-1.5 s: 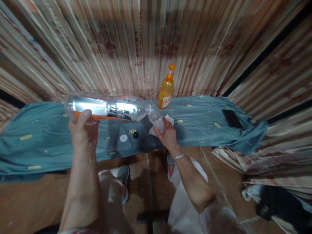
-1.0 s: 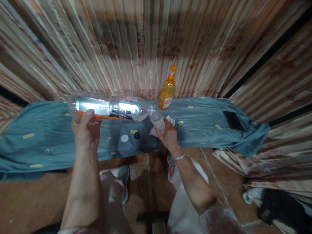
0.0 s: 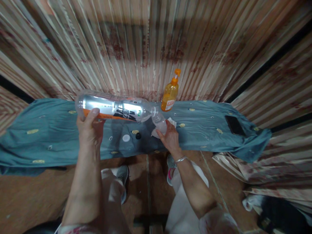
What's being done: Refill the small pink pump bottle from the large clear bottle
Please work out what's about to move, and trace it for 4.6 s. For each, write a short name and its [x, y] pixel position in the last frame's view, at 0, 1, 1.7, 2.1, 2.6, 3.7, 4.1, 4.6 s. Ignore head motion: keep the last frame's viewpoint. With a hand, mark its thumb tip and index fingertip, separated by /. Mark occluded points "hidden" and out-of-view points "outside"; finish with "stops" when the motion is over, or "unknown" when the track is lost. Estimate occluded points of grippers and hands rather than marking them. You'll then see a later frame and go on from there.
left hand: [102, 110]/[93, 104] [101, 111]/[95, 108] [102, 110]/[95, 107] [102, 111]/[97, 109] [102, 111]/[96, 106] stops

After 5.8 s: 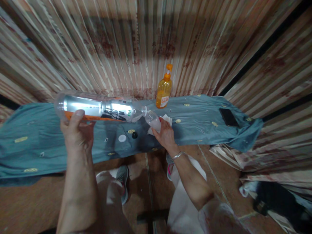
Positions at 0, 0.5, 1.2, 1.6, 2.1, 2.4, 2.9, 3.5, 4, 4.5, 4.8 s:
left hand: [89, 112]/[79, 103] [88, 113]/[79, 102] [88, 112]/[79, 102] [88, 112]/[78, 102] [87, 113]/[75, 100] [87, 113]/[79, 104] [86, 113]/[78, 106] [85, 112]/[76, 103] [85, 113]/[73, 103] stops

